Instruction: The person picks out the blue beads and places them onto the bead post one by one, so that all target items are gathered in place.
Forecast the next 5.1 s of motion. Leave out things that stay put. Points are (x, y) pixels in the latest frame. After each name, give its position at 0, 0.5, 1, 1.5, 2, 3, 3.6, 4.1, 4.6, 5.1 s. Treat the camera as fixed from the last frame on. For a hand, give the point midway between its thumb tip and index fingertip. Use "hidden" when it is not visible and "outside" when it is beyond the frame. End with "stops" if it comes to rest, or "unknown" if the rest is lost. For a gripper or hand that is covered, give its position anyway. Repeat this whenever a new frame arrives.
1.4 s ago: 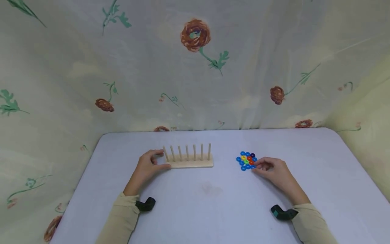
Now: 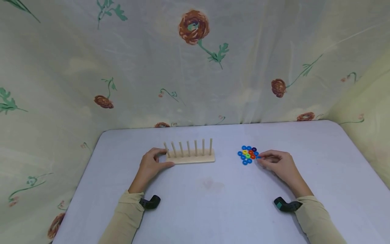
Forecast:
blue bead: (259, 157) (258, 157) (258, 158) (254, 157) (240, 149) (200, 138) (175, 139) (165, 141) (166, 142) (166, 146)
right hand: (258, 156) (258, 156) (257, 156) (252, 156) (241, 148) (202, 138) (178, 137) (169, 141) stops

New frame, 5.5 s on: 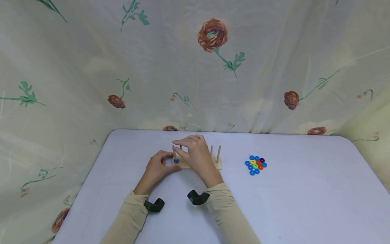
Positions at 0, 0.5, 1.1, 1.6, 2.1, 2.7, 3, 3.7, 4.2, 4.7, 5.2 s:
right hand: (178, 144) (179, 143) (192, 140) (214, 137) (241, 139) (260, 152) (265, 158) (263, 163) (264, 162) stops

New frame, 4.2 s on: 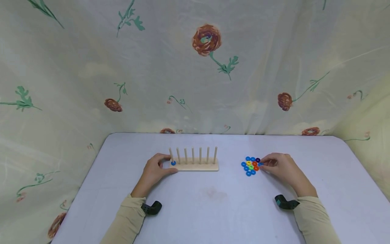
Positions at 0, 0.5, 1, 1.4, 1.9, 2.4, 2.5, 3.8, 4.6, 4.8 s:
blue bead: (261, 163) (260, 161) (260, 161) (259, 160) (251, 155) (233, 146) (229, 144) (174, 147) (170, 148) (170, 148)
right hand: (260, 163) (260, 160) (260, 160) (259, 160) (252, 155) (234, 146) (230, 145) (179, 146) (174, 147) (174, 146)

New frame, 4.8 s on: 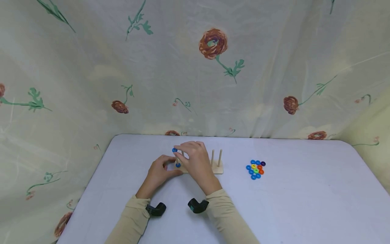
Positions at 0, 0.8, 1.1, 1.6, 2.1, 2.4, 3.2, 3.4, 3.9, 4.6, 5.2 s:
blue bead: (175, 150) (178, 163) stops
right hand: (179, 148) (179, 147) (181, 146) (201, 142) (227, 141) (242, 148) (259, 171) (258, 173) (257, 174) (257, 172) (258, 166)

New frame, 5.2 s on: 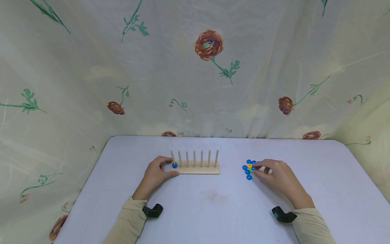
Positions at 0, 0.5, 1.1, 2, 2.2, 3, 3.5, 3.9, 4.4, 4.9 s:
blue bead: (254, 169) (253, 168) (251, 165) (232, 154) (228, 152) (199, 150) (181, 150) (174, 150) stops
right hand: (254, 166) (254, 166) (252, 164) (233, 154) (229, 151) (201, 149) (185, 149) (179, 149) stops

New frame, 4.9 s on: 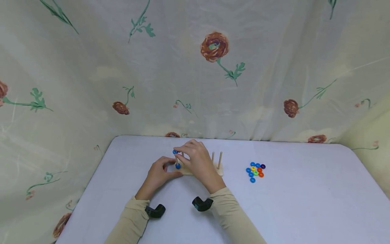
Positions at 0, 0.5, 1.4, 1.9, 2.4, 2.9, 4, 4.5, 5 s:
blue bead: (175, 152) (176, 159) (177, 164) stops
right hand: (180, 150) (180, 149) (184, 147) (192, 144) (213, 145) (235, 150) (252, 175) stops

